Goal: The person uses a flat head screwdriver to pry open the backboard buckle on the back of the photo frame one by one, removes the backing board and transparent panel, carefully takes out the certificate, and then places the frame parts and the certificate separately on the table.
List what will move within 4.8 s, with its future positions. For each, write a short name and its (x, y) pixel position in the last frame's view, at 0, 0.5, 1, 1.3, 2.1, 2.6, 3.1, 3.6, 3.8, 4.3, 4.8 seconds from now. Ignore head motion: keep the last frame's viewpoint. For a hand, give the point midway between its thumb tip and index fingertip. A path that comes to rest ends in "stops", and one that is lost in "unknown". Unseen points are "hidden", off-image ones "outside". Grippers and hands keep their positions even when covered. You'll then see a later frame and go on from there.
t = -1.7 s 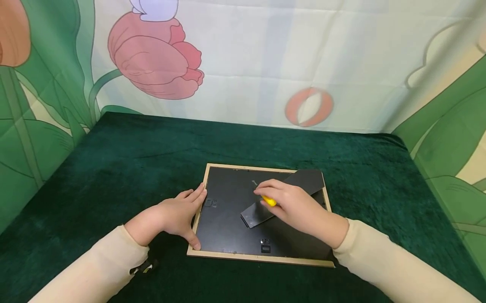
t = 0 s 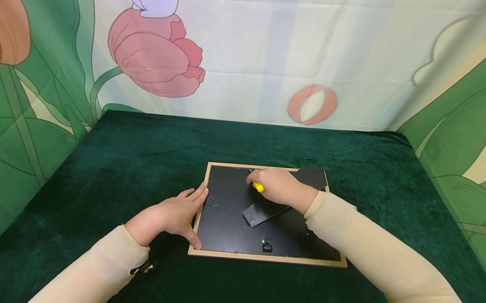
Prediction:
yellow-handled screwdriver: (257, 184) (264, 166) (262, 180) (262, 181) (262, 182) (261, 175) (266, 161) (270, 160) (270, 160) (270, 164) (294, 161)
right hand: (253, 183) (256, 169) (252, 181) (254, 179) (258, 179) (256, 173) (264, 160) (268, 157) (269, 156) (268, 162) (292, 160)

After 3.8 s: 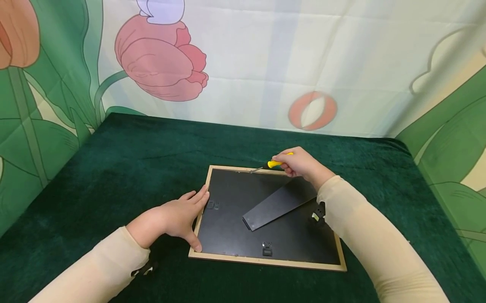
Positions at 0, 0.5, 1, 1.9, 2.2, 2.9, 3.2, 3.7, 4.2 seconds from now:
yellow-handled screwdriver: (271, 164) (271, 168) (295, 166) (325, 181) (318, 190) (305, 194) (311, 190) (306, 191) (306, 193)
right hand: (270, 160) (269, 166) (292, 164) (314, 170) (305, 177) (300, 196) stops

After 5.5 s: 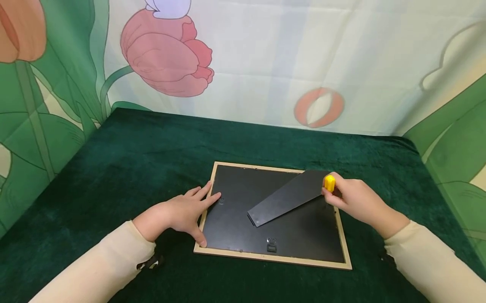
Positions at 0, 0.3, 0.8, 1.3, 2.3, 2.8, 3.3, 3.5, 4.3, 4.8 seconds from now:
yellow-handled screwdriver: (330, 187) (320, 186) (310, 187) (324, 185) (347, 188) (358, 185) (366, 210) (366, 225) (364, 257) (361, 257)
right hand: (319, 188) (313, 188) (306, 187) (317, 187) (334, 184) (344, 180) (350, 190) (349, 196) (340, 224) (340, 223)

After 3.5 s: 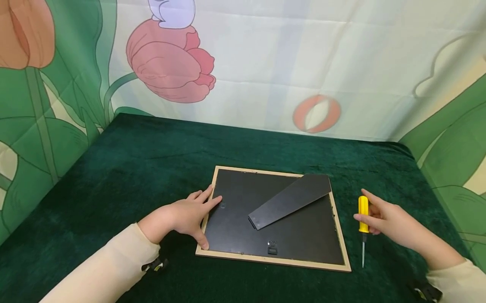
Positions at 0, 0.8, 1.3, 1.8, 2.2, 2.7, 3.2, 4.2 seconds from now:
yellow-handled screwdriver: (364, 227) (363, 259) stops
black backing board with stand: (271, 214) (271, 214) (271, 214) (271, 214) (272, 213) (270, 211) (266, 213) (260, 212)
right hand: (347, 198) (339, 227) (339, 225) stops

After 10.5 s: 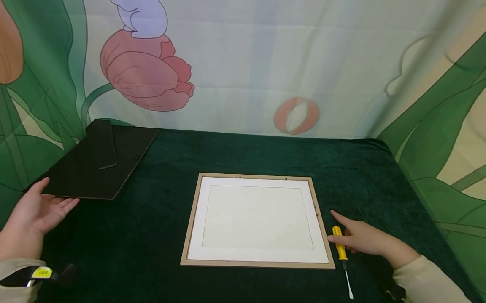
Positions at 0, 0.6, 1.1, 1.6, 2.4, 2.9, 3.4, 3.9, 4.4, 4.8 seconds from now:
white mat border: (257, 217) (257, 217) (257, 217) (257, 217) (257, 217) (259, 225) (257, 208) (262, 200) (244, 153) (207, 146)
left hand: (67, 178) (59, 181) (148, 180) (219, 242) (224, 248) (221, 256) (212, 225) (206, 213) (182, 189) (163, 180)

